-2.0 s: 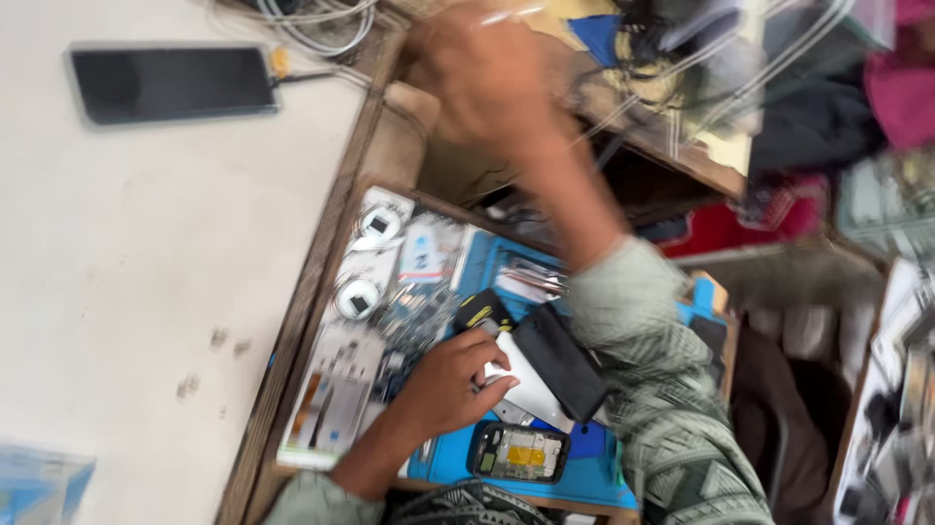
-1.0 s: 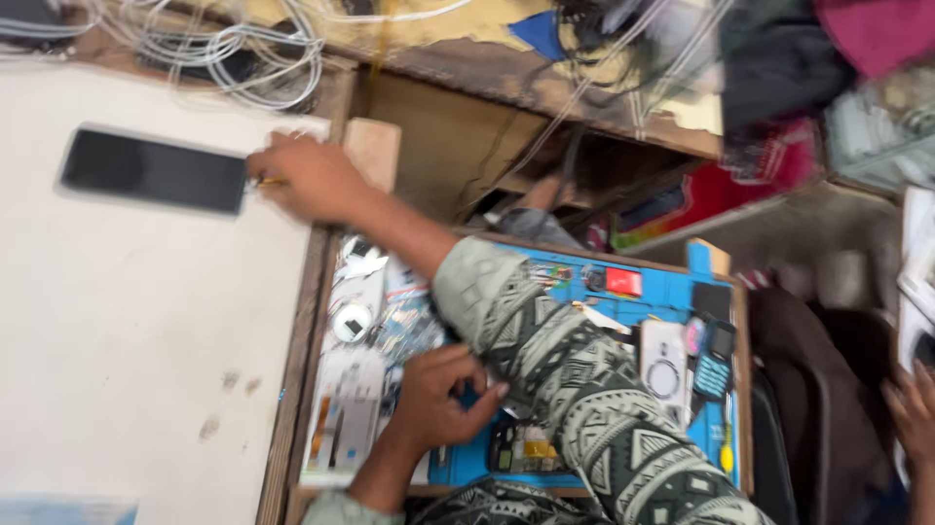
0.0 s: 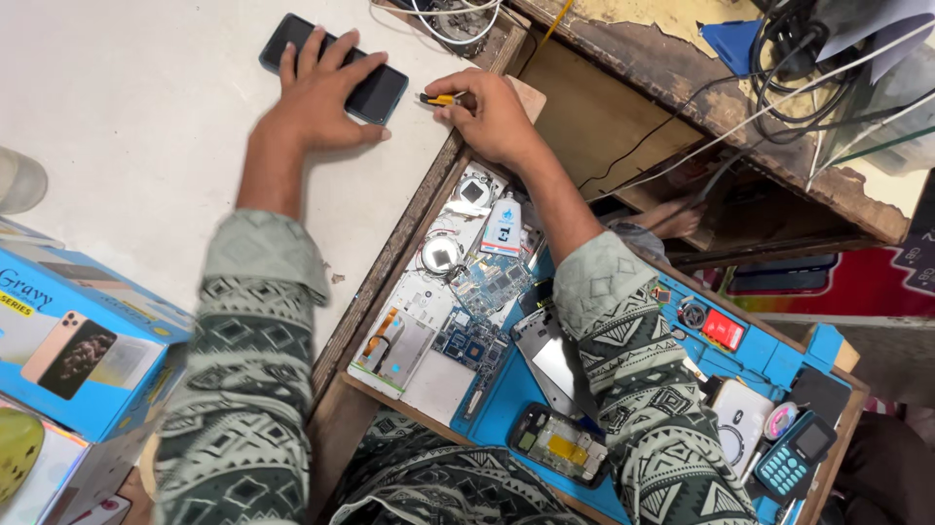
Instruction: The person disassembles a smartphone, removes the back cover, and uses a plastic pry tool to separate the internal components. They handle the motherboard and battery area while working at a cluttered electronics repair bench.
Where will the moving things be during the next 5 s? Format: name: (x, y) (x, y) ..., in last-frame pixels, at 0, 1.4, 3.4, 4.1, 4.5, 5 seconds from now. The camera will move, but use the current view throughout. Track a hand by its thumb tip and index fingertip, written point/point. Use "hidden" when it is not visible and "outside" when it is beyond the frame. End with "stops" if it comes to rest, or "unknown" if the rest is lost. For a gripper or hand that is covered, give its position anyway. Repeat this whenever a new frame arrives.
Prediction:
dark teal smartphone: (335, 69) (378, 100) hidden hidden (284, 70) (284, 70)
charging cable with yellow plug: (438, 99) (454, 102) hidden hidden hidden (382, 49)
left hand: (380, 143)/(380, 56) (421, 143)/(415, 71) unknown
right hand: (438, 110)/(429, 88) (468, 119)/(466, 114) (756, 481)/(798, 468) (758, 474)/(808, 476) (783, 466)/(855, 482) (763, 466)/(833, 484)

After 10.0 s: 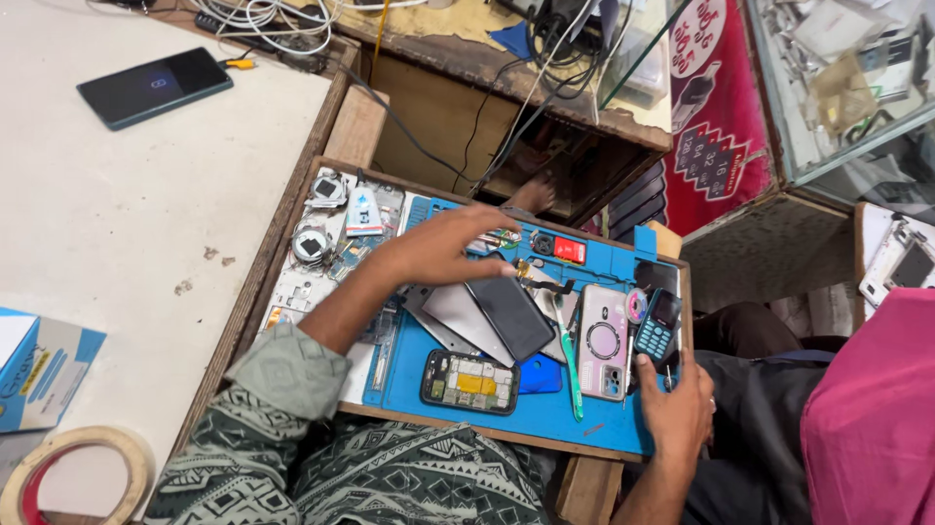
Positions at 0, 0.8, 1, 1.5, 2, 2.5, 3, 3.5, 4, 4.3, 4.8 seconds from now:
black phone back cover: (510, 311) (509, 309) (509, 311) (498, 305) (577, 280) (568, 283) (514, 304) (495, 327) (499, 324) (498, 335) (544, 314)
thin silver sheet: (465, 319) (465, 319) (465, 319) (465, 319) (465, 319) (493, 325) (478, 320) (450, 333) (467, 322) (477, 315) (492, 305)
black battery with yellow lettering: (428, 259) (428, 259) (428, 259) (428, 259) (428, 259) (428, 259) hidden hidden hidden hidden (456, 276)
left hand: (503, 274)/(512, 231) (503, 306)/(505, 289) (502, 304)/(502, 289) (473, 247)/(480, 246) (482, 253)/(483, 240) (501, 308)/(499, 287) (483, 255)/(490, 249) (494, 265)/(497, 249) (494, 286)/(498, 248) (496, 284)/(501, 250) (455, 318)/(463, 268)
right hand: (640, 359)/(687, 349) (510, 343)/(525, 317) (504, 352)/(522, 321) (494, 366)/(538, 300) (574, 328)/(600, 296) (569, 326)/(590, 298) (526, 366)/(551, 317) (524, 375)/(532, 328) (520, 357)/(554, 307) (523, 354)/(548, 303) (567, 340)/(586, 298)

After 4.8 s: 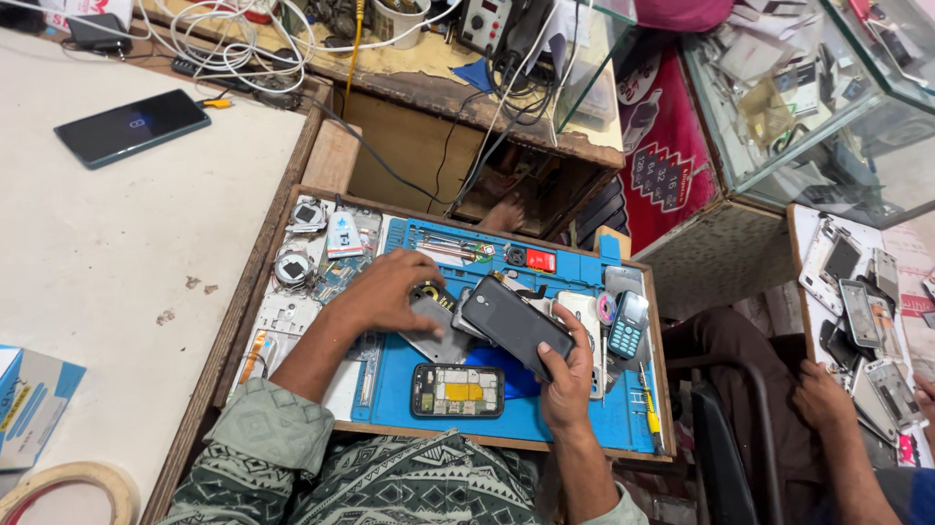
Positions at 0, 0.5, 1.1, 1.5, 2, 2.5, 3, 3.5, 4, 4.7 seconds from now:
grey metal phone mid-frame: (435, 331) (435, 331) (435, 331) (435, 331) (435, 331) (435, 331) (435, 318) (442, 307) (438, 301) (445, 298)
black battery with yellow lettering: (431, 295) (435, 293) (419, 274) (419, 273) (425, 283) (417, 278) (434, 278) (453, 278) (451, 269) (457, 268)
left hand: (433, 334)/(438, 287) (421, 339)/(442, 281) (421, 267)/(423, 243) (418, 266)/(421, 243) (419, 266)/(421, 250) (431, 286)/(436, 258) (421, 334)/(448, 270) (417, 312)/(440, 236) (418, 270)/(422, 224) (432, 300)/(438, 240)
right hand: (540, 348)/(554, 307) (538, 349)/(550, 310) (532, 349)/(551, 308) (538, 342)/(561, 305) (553, 346)/(578, 312) (551, 341)/(574, 307) (544, 340)/(567, 305) stops

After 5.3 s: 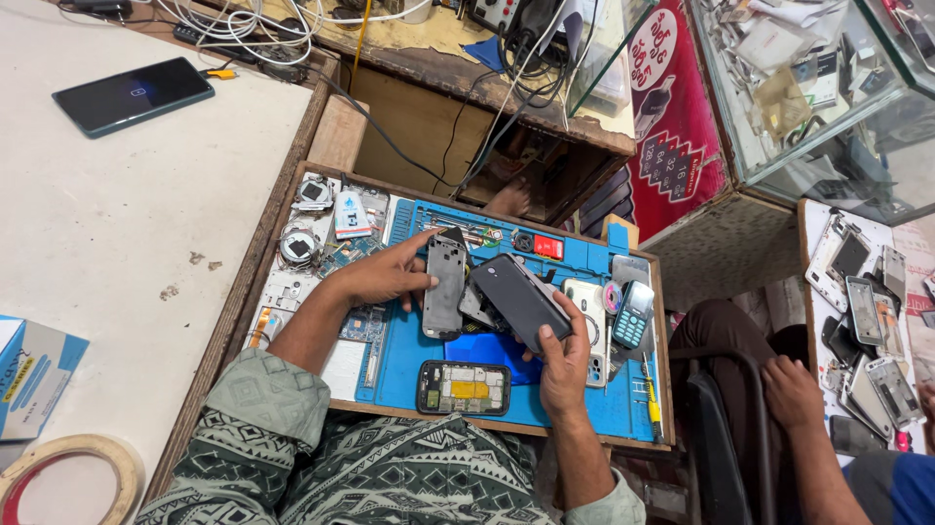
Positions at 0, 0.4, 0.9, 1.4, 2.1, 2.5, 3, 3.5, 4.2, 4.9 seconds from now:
black phone back cover: (520, 303) (498, 299) (474, 300) (465, 302) (452, 297) (415, 286) (405, 288) stops
thin silver sheet: hidden (536, 297) (511, 308) (499, 296) (496, 298) (488, 307) (489, 303) (497, 302) (514, 296) (486, 294)
grey metal phone mid-frame: (444, 286) (441, 282) (437, 280) (434, 286) (418, 293) (412, 244) (412, 243) (413, 246) (389, 268) (389, 268)
left hand: (436, 283)/(442, 226) (431, 276)/(433, 214) (432, 278)/(441, 222) (444, 273)/(444, 226) (429, 266)/(442, 226) (398, 249)/(412, 215) (397, 246)/(411, 208) (404, 248)/(414, 218) (465, 254)/(440, 205) (483, 296)/(486, 289)
right hand: (542, 327)/(553, 295) (517, 339)/(519, 304) (490, 360)/(484, 327) (483, 365)/(474, 332) (493, 345)/(494, 310) (498, 343)/(497, 316) (492, 347)/(495, 314) (513, 348)/(515, 307) (525, 349)/(526, 303) (514, 344)/(524, 302)

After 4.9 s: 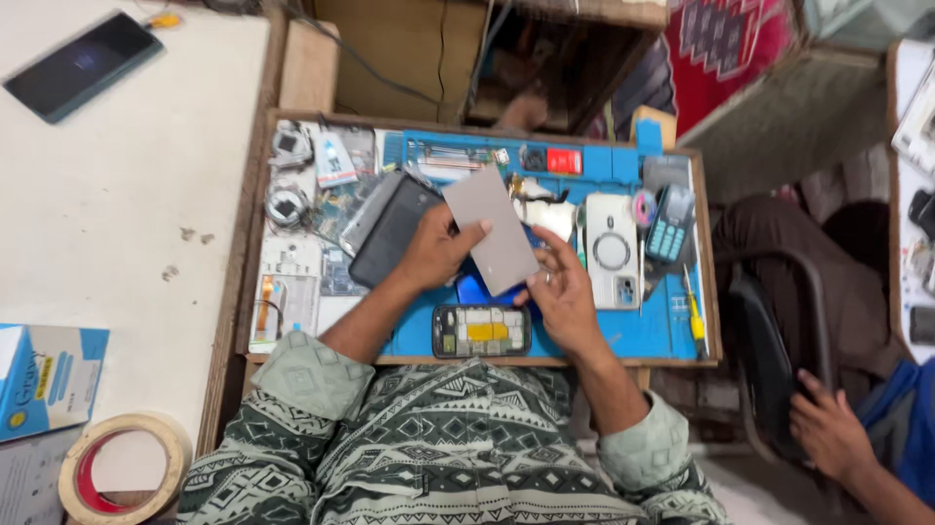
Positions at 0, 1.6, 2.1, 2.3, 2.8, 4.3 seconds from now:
thin silver sheet: (491, 229) (459, 223) (476, 240) (478, 246) stops
blue circuit board: (453, 257) (453, 257) (459, 265) (472, 269) (506, 287) (520, 288)
left hand: (487, 232)/(491, 223) (458, 206)/(492, 197) (503, 295)/(492, 189) (506, 293)/(497, 192) (502, 285)/(496, 194) (502, 280)/(495, 194)
right hand: (528, 279)/(535, 232) (541, 287)/(556, 251) (527, 290)/(542, 254) stops

